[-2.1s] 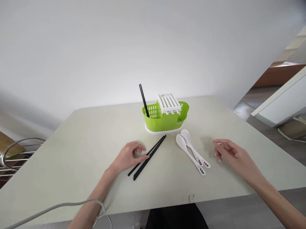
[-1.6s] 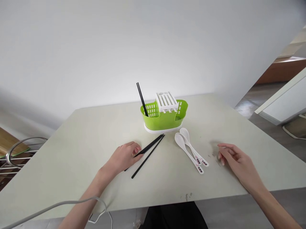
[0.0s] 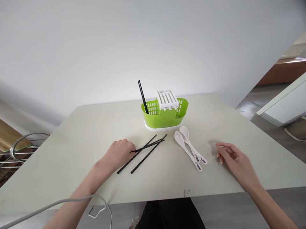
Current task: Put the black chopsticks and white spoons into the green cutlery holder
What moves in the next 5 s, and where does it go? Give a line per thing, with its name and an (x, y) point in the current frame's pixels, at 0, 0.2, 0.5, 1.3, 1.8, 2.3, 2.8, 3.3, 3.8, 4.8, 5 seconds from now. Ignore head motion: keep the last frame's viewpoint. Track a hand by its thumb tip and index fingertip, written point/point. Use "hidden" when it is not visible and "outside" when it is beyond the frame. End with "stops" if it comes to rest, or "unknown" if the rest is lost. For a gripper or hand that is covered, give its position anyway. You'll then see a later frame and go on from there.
pair of black chopsticks: (142, 148) (143, 145) (156, 154) (157, 170) (155, 171) (157, 170) (156, 173) (157, 164) (155, 157) (153, 86) (145, 98)
left hand: (137, 152)/(132, 159) (139, 151)/(135, 156) (155, 165)/(152, 171) (153, 181)/(150, 189) (153, 179)/(151, 187) (156, 177)/(155, 185) (155, 181)/(154, 187) (154, 176)/(151, 183) (149, 168)/(147, 175) (113, 130)/(117, 139) (116, 131)/(119, 142)
right hand: (217, 146)/(215, 147) (219, 146)/(217, 146) (194, 151)/(189, 147) (166, 149)/(159, 162) (164, 149)/(158, 163) (165, 147)/(160, 163) (164, 148)/(160, 164) (170, 143)/(166, 151) (169, 136)/(171, 145) (147, 72)/(156, 78) (136, 86)/(146, 90)

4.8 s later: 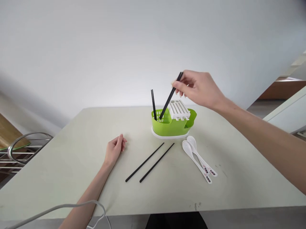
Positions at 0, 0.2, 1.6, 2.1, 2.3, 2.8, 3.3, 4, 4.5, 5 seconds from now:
pair of black chopsticks: (171, 96) (159, 106) (152, 109) (155, 105) stops
pair of black chopsticks: (152, 162) (152, 162) (152, 162) (152, 162) (152, 162) (152, 162) (155, 156) (156, 139) (144, 144) (143, 147)
left hand: (124, 134)/(127, 144) (127, 136)/(129, 146) (129, 138)/(130, 149) (129, 138)/(130, 149) (130, 138)/(130, 149) (151, 158)/(146, 154) (153, 161)/(153, 160) (162, 146)/(158, 145) (143, 141)/(144, 140) (142, 147)/(144, 146)
right hand: (170, 84)/(177, 89) (156, 95)/(163, 99) (145, 104)/(150, 104) (157, 93)/(156, 89) (177, 114)/(173, 112) (221, 160)/(217, 158) (203, 182)/(195, 180) (185, 184)/(178, 181) (170, 168)/(159, 152) (168, 166)/(155, 158)

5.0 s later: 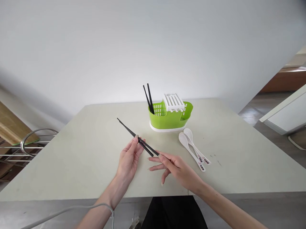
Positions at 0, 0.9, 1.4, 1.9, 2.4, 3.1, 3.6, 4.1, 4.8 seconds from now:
pair of black chopsticks: (139, 139) (141, 137) (145, 139) (152, 132) (124, 95) (144, 99) (147, 102) stops
left hand: (137, 139)/(139, 137) (143, 139)/(145, 138) (143, 137)/(144, 138) (139, 125)/(139, 127) (113, 89)/(113, 93) (149, 97)/(143, 99) (153, 101)/(146, 105) (135, 111)/(134, 119) (126, 124)/(126, 131)
right hand: (159, 154)/(150, 149) (157, 148)/(152, 156) (168, 147)/(171, 161) (196, 139)/(191, 148) (228, 136)/(224, 137) (223, 139)/(218, 140) (222, 139)/(218, 141) (220, 140)/(218, 142) (200, 135)/(198, 135)

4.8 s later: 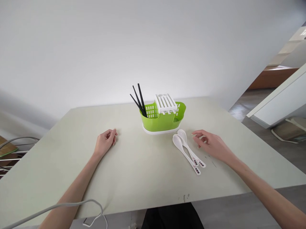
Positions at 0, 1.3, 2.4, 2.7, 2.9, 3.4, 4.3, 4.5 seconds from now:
white plastic spoon: (189, 149) (189, 149) (188, 147) (193, 145) (197, 142) (160, 108) (140, 106) (136, 108)
right hand: (194, 137)/(192, 137) (212, 117)/(218, 113) (180, 134)/(184, 140) (184, 131)/(189, 137) (189, 127)/(192, 132) (165, 92)/(161, 87) (142, 99)/(141, 100) (141, 107)/(139, 109)

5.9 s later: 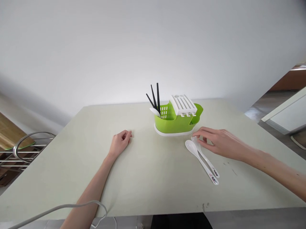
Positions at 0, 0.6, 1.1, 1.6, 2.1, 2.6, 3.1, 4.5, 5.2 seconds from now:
white plastic spoon: (204, 156) (204, 153) (208, 121) (164, 108) (161, 117) stops
white plastic spoon: (200, 160) (200, 160) (200, 160) (200, 160) (200, 160) (200, 160) (200, 160) (163, 101) hidden
right hand: (198, 140)/(195, 140) (197, 135)/(197, 139) (219, 102)/(213, 102) (172, 98)/(166, 101) (168, 113)/(162, 117) (172, 122)/(167, 120) (199, 147)/(197, 141) (163, 94)/(159, 96) (159, 113)/(163, 120)

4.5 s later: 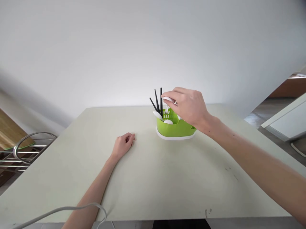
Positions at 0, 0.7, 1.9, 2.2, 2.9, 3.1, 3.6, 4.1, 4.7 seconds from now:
white plastic spoon: (168, 106) hidden (174, 121) stops
green and white cutlery holder: (178, 125) (178, 125) (178, 125) (178, 125) (179, 123) (182, 122) (204, 114) (217, 111) (217, 110)
right hand: (167, 98)/(163, 100) (163, 116)/(167, 124) (204, 138)/(204, 145) (203, 139)/(203, 147) (187, 140)/(191, 125) (192, 139)/(196, 124) (212, 131)/(218, 118) (223, 129)/(228, 117) (187, 138)/(188, 130)

